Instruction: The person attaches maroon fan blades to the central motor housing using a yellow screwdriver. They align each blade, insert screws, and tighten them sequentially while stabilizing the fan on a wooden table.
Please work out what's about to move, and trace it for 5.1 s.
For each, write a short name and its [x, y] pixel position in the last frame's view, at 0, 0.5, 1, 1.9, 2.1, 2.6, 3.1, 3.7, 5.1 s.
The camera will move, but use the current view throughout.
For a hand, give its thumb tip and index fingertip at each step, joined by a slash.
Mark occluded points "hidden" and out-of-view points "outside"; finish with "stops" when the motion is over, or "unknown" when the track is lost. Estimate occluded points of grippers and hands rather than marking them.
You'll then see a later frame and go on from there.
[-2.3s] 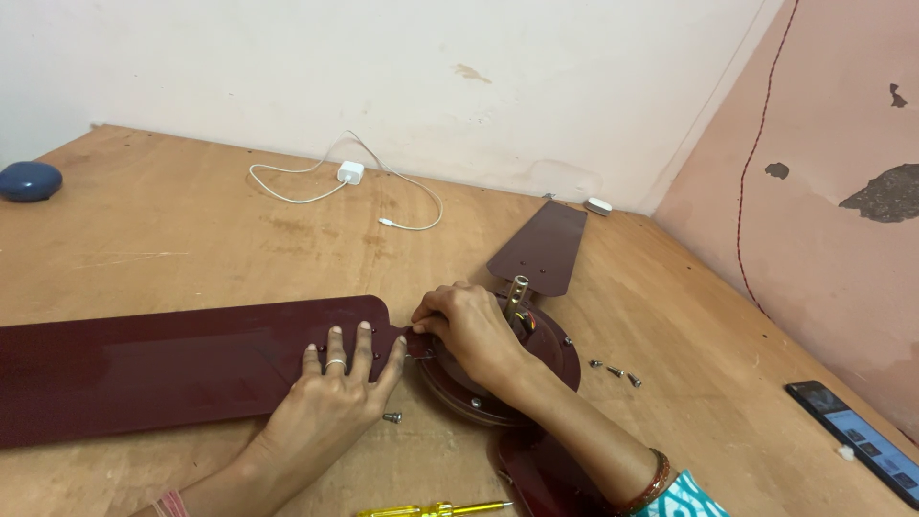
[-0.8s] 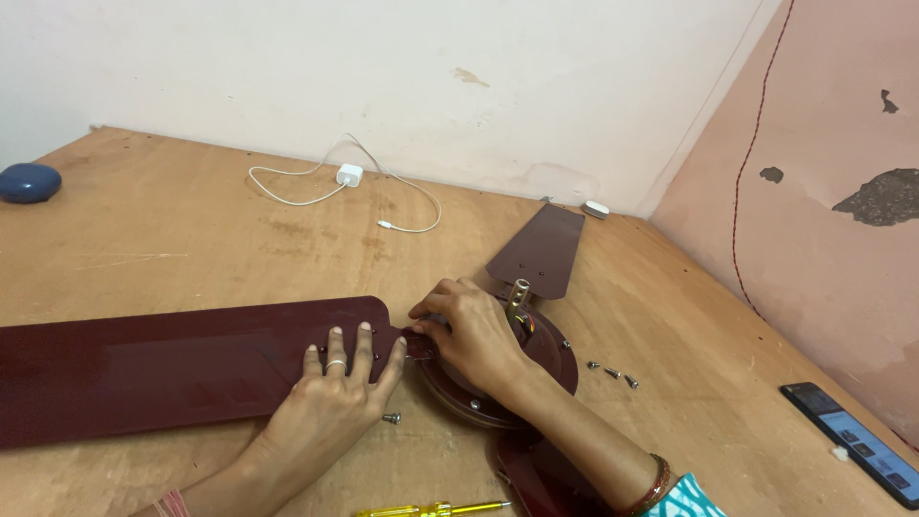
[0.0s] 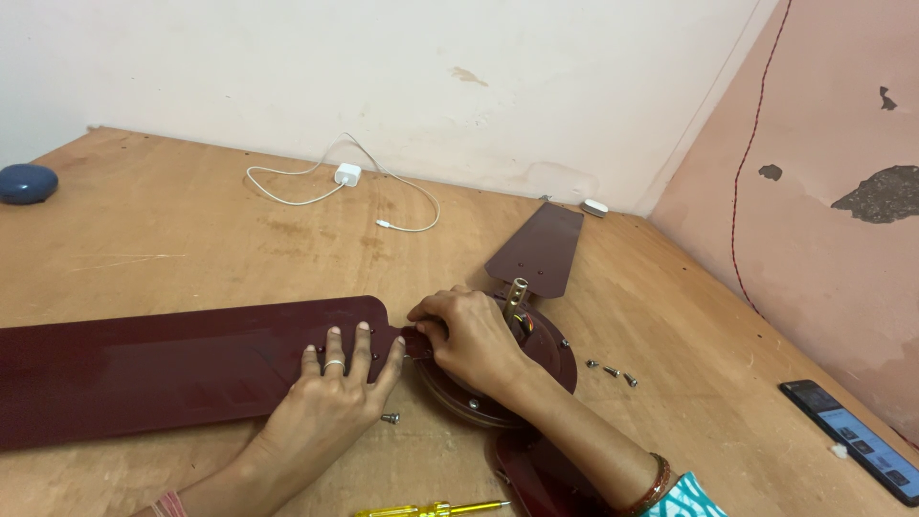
right hand: [422, 325]/[415, 319] [418, 325]/[420, 318] [422, 328]/[414, 314] [419, 327]/[421, 320] [421, 326]/[420, 318] [425, 324]/[415, 317] [419, 325]/[429, 321] [411, 320]/[433, 323] [428, 322]/[423, 316]

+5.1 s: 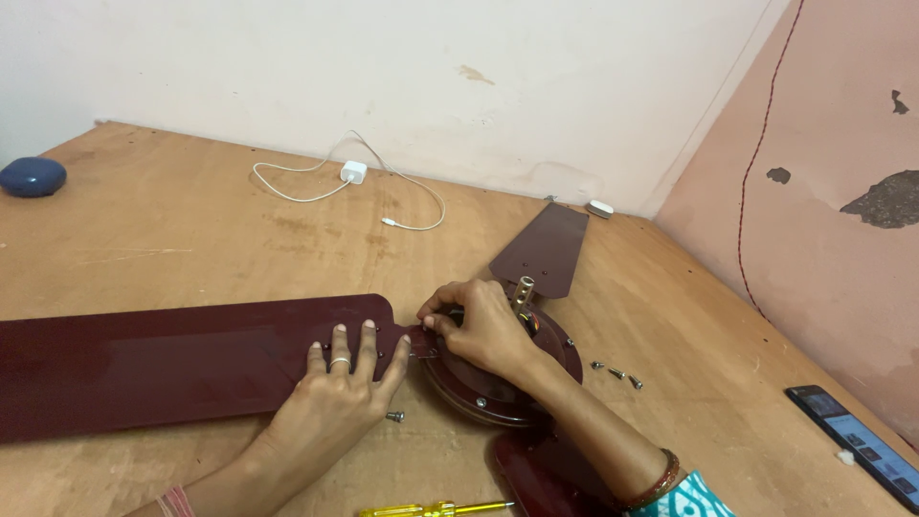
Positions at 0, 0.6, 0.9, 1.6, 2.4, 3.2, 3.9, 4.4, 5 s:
maroon fan blade: [200, 365] [189, 366] [192, 365] [177, 369] [176, 369] [173, 370] [166, 364] stops
yellow screwdriver: [438, 510] [438, 510] [438, 510] [498, 284] [443, 267] [442, 273] [446, 270] [442, 270] [439, 267]
left hand: [365, 388]/[404, 336] [367, 384]/[402, 334] [367, 390]/[398, 336] [361, 383]/[395, 333] [363, 383]/[398, 332] [358, 385]/[397, 334] [416, 312]/[403, 311] [450, 270]/[445, 269] [433, 263]/[447, 275]
right hand: [431, 320]/[426, 315] [411, 313]/[430, 293] [383, 495]/[406, 462] [490, 248]/[477, 222] [466, 238]/[445, 219] [441, 230]/[467, 240] [457, 237]/[453, 221] [450, 233]/[456, 215] [449, 217]/[435, 228]

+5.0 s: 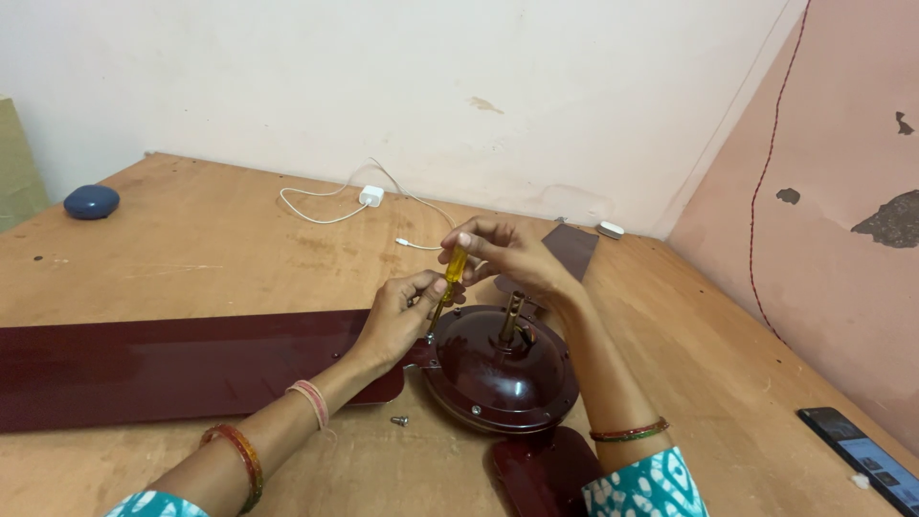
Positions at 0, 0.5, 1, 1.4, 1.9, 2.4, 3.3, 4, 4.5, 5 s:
maroon fan blade: [202, 368] [191, 375] [134, 374] [173, 377] [215, 369] [221, 376] [230, 371] [230, 369] [232, 364] [240, 363]
left hand: [445, 281]/[458, 293] [447, 284]/[442, 281] [450, 288]/[448, 283] [446, 294]/[445, 290] [455, 301]/[446, 288] [442, 299]/[451, 296] [405, 432]/[412, 315] [415, 377]/[414, 338] [423, 371]/[422, 322] [452, 314]/[445, 315]
right hand: [459, 239]/[447, 249] [444, 235]/[446, 246] [455, 246]/[452, 231] [443, 251]/[441, 240] [450, 256]/[447, 243] [461, 255]/[444, 244] [458, 263]/[463, 259] [460, 272]/[466, 257] [463, 268]/[455, 242] [448, 268]/[473, 260]

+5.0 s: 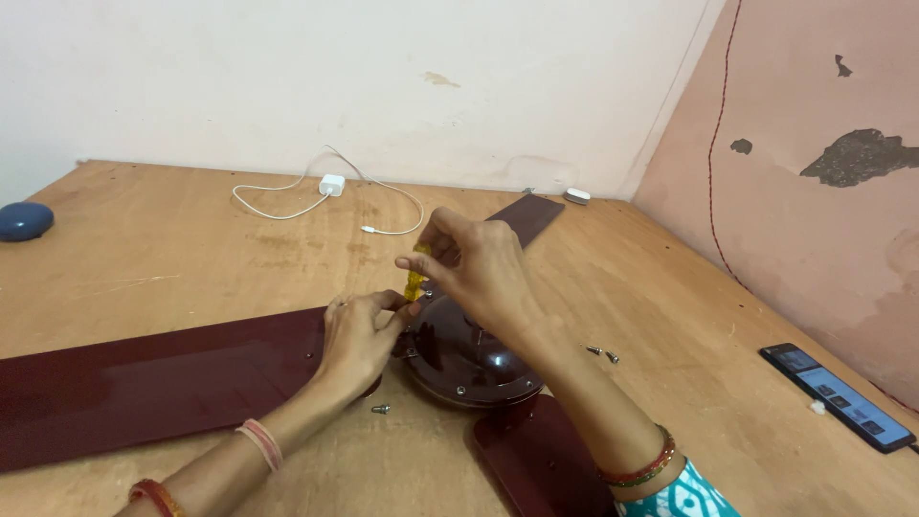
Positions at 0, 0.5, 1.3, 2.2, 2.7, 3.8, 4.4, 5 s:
maroon fan blade: [189, 383] [192, 384] [197, 385] [194, 382] [200, 382] [225, 375] [219, 376] [214, 375]
left hand: [416, 306]/[409, 307] [405, 309]/[409, 309] [400, 312]/[408, 311] [398, 317]/[401, 306] [404, 317]/[403, 311] [413, 325]/[406, 312] [404, 313]/[409, 316] [401, 313]/[402, 314]
right hand: [402, 261]/[428, 249] [421, 250]/[420, 231] [417, 259]/[407, 244] [426, 258]/[418, 238] [423, 261]/[413, 235] [429, 270]/[418, 255] [423, 265]/[413, 244] [412, 263]/[417, 247]

